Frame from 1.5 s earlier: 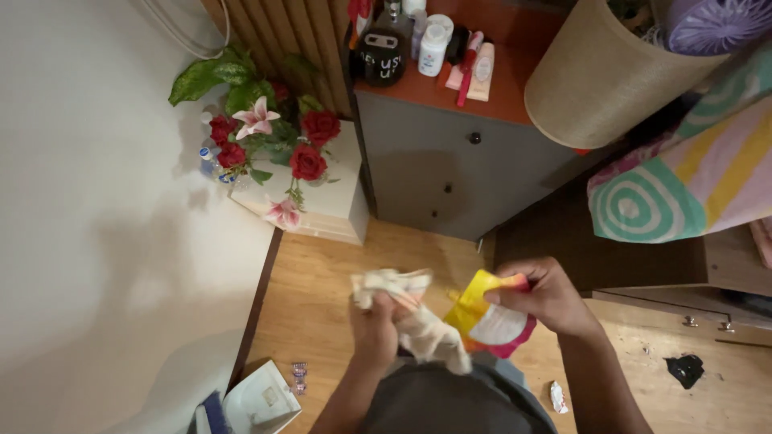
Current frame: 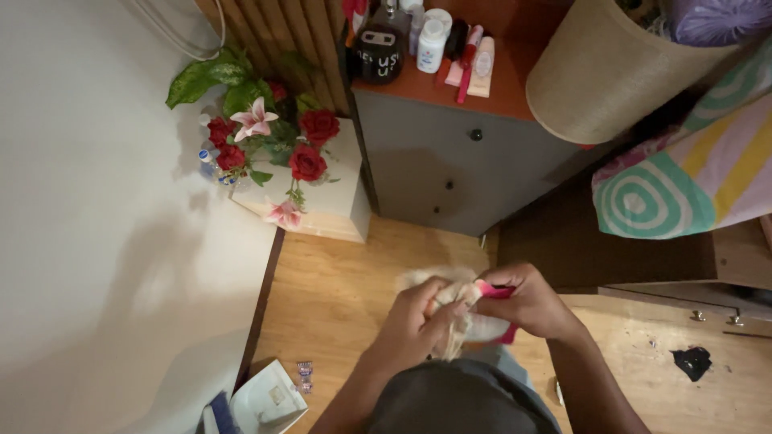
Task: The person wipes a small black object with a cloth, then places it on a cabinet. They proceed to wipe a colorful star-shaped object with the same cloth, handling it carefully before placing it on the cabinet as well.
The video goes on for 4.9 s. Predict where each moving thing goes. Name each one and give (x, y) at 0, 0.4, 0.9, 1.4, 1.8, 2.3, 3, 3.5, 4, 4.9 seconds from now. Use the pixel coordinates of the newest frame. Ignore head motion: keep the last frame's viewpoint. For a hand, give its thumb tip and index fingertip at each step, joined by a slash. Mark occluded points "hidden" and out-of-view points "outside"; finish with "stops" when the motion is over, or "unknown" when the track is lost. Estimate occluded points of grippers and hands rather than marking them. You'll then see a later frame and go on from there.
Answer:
cream checked cloth: (449, 307) (431, 299) (431, 285) (447, 297) (411, 282) (425, 265) (438, 288) (421, 259) (419, 279) (403, 267)
pink and yellow star-shaped pouch: (487, 316) (464, 284) (466, 256) (474, 270) (465, 289) (465, 291) (466, 276) (459, 274) (454, 276) (442, 275)
left hand: (459, 308)/(460, 296) (422, 281)/(431, 280) (399, 270)/(420, 268) (439, 264)/(437, 288) (372, 247)/(404, 247) (432, 255)/(396, 228) (443, 275)/(440, 271) (433, 258)/(429, 263) (417, 252)/(432, 266) (419, 262)/(423, 268)
right hand: (475, 309)/(467, 301) (487, 295)/(476, 273) (470, 292)/(461, 277) (473, 293)/(473, 283) (470, 303)/(466, 301) (463, 316)/(479, 333) (467, 290)/(464, 276) (462, 302)/(464, 306) (462, 304)/(469, 316) (482, 274)/(473, 283)

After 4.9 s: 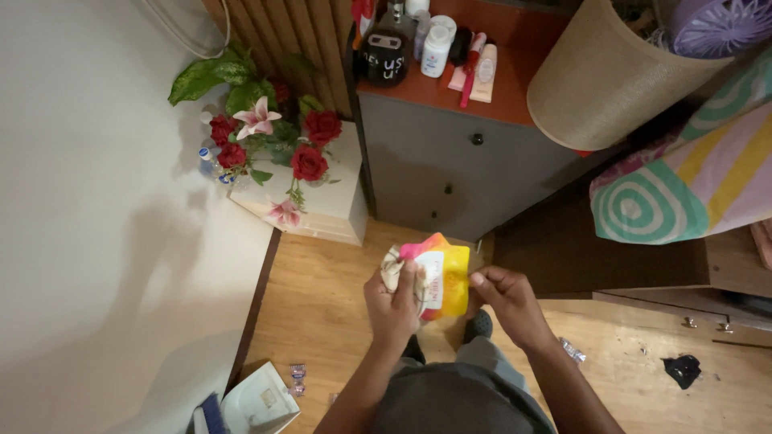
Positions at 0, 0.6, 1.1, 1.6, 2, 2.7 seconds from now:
cream checked cloth: (397, 270) (397, 278) (421, 288) (437, 298) (428, 286) (423, 285)
pink and yellow star-shaped pouch: (435, 278) (438, 278) (454, 283) (460, 309) (453, 320) (449, 255)
left hand: (413, 265)/(417, 271) (417, 271)/(422, 277) (421, 261)/(429, 288) (446, 282)/(440, 285) (424, 262)/(424, 282) (411, 282)/(429, 269)
right hand: (475, 278)/(466, 287) (480, 271)/(467, 286) (465, 278)/(465, 284) (457, 293)/(461, 298) (454, 306)/(462, 312) (472, 265)/(462, 258)

